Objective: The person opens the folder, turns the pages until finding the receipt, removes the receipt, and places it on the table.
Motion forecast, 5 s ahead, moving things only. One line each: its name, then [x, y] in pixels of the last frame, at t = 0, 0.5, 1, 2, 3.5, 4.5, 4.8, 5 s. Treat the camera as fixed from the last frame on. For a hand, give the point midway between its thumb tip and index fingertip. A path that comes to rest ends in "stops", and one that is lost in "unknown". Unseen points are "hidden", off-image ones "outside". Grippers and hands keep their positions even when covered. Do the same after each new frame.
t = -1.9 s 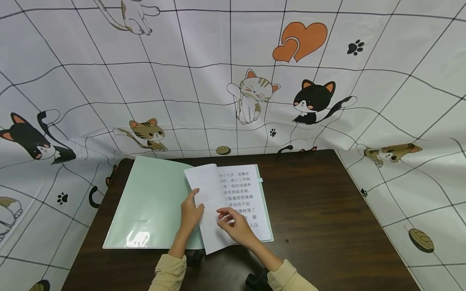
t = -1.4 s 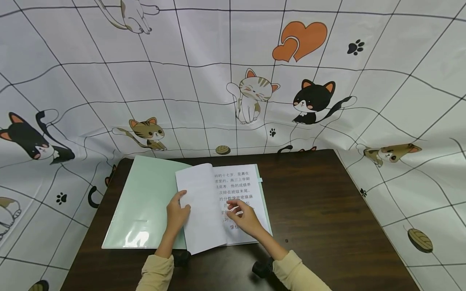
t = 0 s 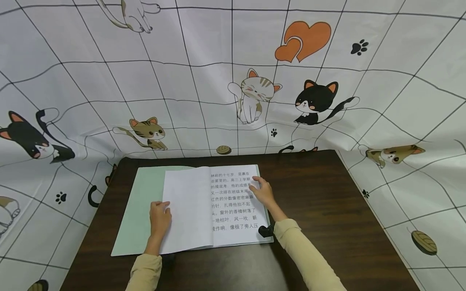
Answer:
right hand: [249, 181] [249, 180] [250, 177] [249, 170] stops

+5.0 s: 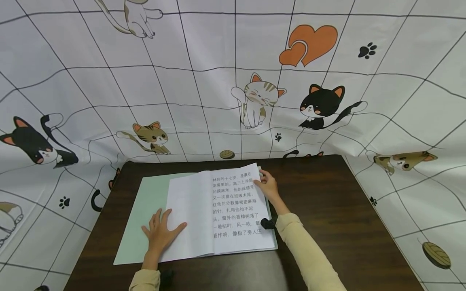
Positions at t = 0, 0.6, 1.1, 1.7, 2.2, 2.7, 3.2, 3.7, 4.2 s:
right hand: [254, 175] [251, 180] [252, 184] [253, 192] [255, 198] [256, 205] [257, 209] [257, 207] [251, 205]

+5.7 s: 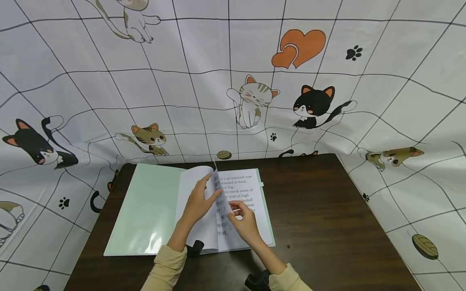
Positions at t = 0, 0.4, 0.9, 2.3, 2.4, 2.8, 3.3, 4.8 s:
white sheet with Chinese text: [221, 209] [217, 207] [213, 205] [208, 208] [206, 209] [201, 210] [194, 211] [191, 212]
left hand: [214, 181] [218, 181] [216, 185] [196, 195] [194, 195] [187, 200] [179, 202] [177, 204]
right hand: [225, 208] [221, 211] [216, 215] [213, 220] [215, 219] [227, 214] [243, 200] [254, 183]

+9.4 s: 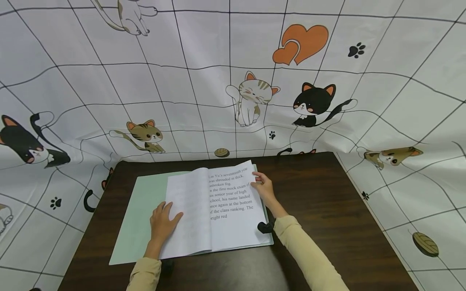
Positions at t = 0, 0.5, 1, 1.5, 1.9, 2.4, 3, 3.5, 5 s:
white sheet with English text: [236, 206] [235, 205] [235, 205] [236, 206] [236, 206] [236, 206] [236, 204] [234, 203] [218, 202]
right hand: [249, 178] [247, 180] [249, 184] [251, 192] [253, 198] [253, 200] [252, 198] [247, 196] [222, 204]

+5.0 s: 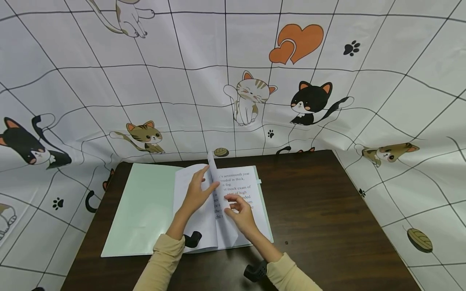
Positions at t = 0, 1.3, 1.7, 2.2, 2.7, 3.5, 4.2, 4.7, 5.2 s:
white sheet with English text: [218, 200] [210, 202] [208, 202] [204, 204] [196, 207] [189, 209] stops
left hand: [211, 174] [207, 181] [203, 182] [192, 184] [180, 186] [169, 192] [167, 194] stops
right hand: [222, 203] [213, 209] [213, 208] [214, 206] [225, 199] [242, 189] [249, 182] [249, 181] [252, 179]

